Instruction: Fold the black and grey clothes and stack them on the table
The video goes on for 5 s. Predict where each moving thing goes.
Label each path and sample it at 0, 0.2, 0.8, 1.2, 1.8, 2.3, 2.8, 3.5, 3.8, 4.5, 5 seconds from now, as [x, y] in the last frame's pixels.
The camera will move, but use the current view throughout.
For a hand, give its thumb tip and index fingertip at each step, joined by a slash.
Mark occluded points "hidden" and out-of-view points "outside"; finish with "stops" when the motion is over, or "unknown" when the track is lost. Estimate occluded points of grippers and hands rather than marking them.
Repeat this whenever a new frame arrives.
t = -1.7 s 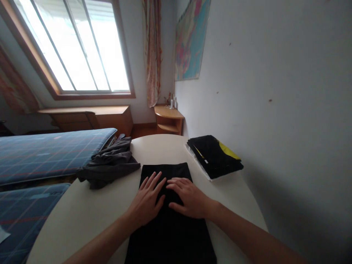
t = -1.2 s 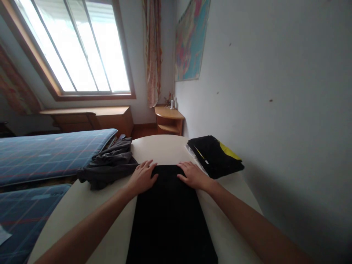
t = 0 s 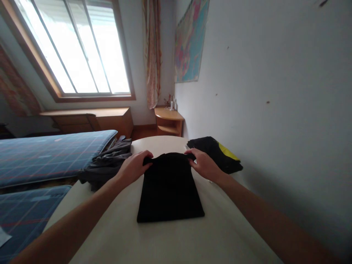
black garment: [170, 188] [171, 198] [169, 208] [166, 209] [171, 196] [171, 197] [173, 195] [174, 195] [171, 194] [167, 193] [166, 196]
left hand: [150, 163]/[152, 158] [146, 179]/[150, 174] [140, 221]/[153, 213] [145, 218]/[152, 196] [143, 205]/[145, 180] [146, 186]/[150, 180] [143, 187]/[148, 183] [144, 187]/[149, 182] [142, 185]/[146, 182] [139, 184]/[143, 181] [139, 179]/[142, 175]
right hand: [190, 159]/[184, 154] [195, 177]/[185, 170] [194, 207]/[178, 200] [181, 222]/[169, 200] [173, 198]/[165, 192] [179, 194]/[168, 190] [182, 205]/[168, 199] [152, 214]/[152, 210] [153, 225]/[149, 210] [175, 197]/[167, 194] [173, 208]/[165, 205]

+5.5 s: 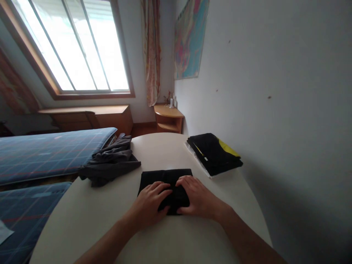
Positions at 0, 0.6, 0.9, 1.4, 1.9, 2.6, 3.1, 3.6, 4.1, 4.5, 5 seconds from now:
black garment: [167, 191] [166, 190] [166, 191] [169, 201] [168, 207] [182, 212] [182, 198] [182, 200] [183, 190] [185, 191] [199, 156]
left hand: [164, 205]/[174, 191] [162, 198]/[171, 193] [158, 203]/[173, 202] [174, 235]/[185, 221] [166, 211]/[168, 184] [175, 247]/[188, 225] [158, 193]/[165, 185] [159, 194]/[161, 181] [161, 190]/[165, 179] stops
right hand: [179, 210]/[175, 188] [186, 206]/[177, 182] [187, 204]/[182, 199] [168, 192]/[166, 174] [167, 197]/[169, 175] [181, 192]/[185, 186] [188, 179]/[194, 178] [187, 180]/[184, 171] [190, 176]/[184, 164] [189, 175]/[184, 166] [194, 147]/[188, 138]

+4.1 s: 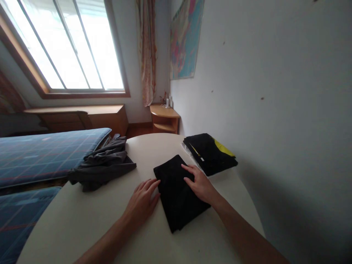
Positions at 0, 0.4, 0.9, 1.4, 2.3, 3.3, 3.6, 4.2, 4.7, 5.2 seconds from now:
black garment: [180, 192] [181, 193] [195, 158] [213, 143] stops
grey T-shirt with black lettering: [103, 165] [103, 165] [103, 165] [103, 165] [103, 165] [104, 160] [115, 161] [153, 169] [169, 165] [156, 179]
left hand: [157, 192]/[161, 181] [157, 192]/[161, 179] [156, 193]/[161, 181] [156, 193]/[161, 181] [156, 193]/[161, 182] [116, 171]/[109, 163] [121, 175]/[122, 173] [153, 188]/[153, 171] [131, 176]/[130, 167] [126, 185]/[134, 182]
right hand: [186, 177]/[181, 165] [185, 176]/[181, 167] [190, 148]/[184, 138] [212, 135]/[210, 130] [195, 143]/[200, 138] [174, 178]/[175, 167] [174, 178]/[175, 168] [171, 178]/[169, 175] [207, 155]/[207, 152] [173, 200]/[168, 177]

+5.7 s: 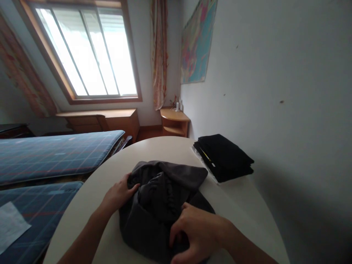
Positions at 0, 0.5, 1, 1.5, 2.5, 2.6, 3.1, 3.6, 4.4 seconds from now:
grey T-shirt with black lettering: [164, 202] [169, 210] [171, 212] [173, 210] [169, 209] [169, 209] [169, 205] [161, 204] [160, 215]
left hand: [137, 183]/[131, 173] [140, 187]/[144, 172] [133, 169]/[130, 161] [129, 172]/[129, 164] [118, 183]/[123, 176] [115, 182]/[119, 175] [151, 189]/[156, 172] [137, 184]/[137, 183] [157, 214]/[150, 220]
right hand: outside/[172, 246] [186, 185]/[183, 171] [192, 182]/[191, 179] [198, 174]/[197, 172] [193, 196]/[203, 204] [193, 200]/[201, 202] [193, 172]/[192, 171] [189, 192]/[195, 184] [199, 168]/[194, 163]

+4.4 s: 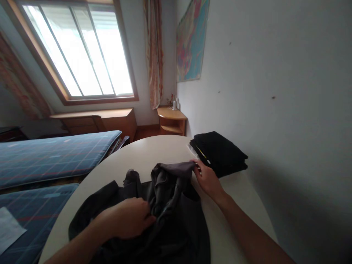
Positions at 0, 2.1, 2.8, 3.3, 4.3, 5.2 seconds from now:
grey T-shirt with black lettering: [155, 213] [145, 191] [150, 185] [149, 182] [155, 184] [155, 185]
left hand: [153, 212]/[146, 218] [125, 173]/[126, 162] [120, 171]/[120, 164] [123, 174]/[116, 165] [119, 181]/[112, 176] [115, 175]/[111, 171]
right hand: [194, 166]/[190, 160] [177, 201]/[173, 201] [187, 185]/[182, 183] [187, 178]/[182, 175] [182, 191]/[173, 183] [172, 199]/[168, 197]

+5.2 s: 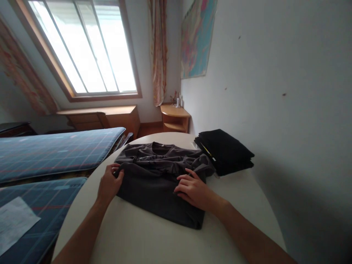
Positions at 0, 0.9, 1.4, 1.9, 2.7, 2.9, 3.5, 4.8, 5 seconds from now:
grey T-shirt with black lettering: [161, 180] [166, 199] [165, 202] [161, 204] [159, 205] [160, 205] [159, 196] [163, 189] [161, 189]
left hand: [122, 169]/[118, 166] [89, 239]/[106, 213] [116, 198]/[120, 189] [110, 197]/[107, 193] [107, 199]/[113, 198] unknown

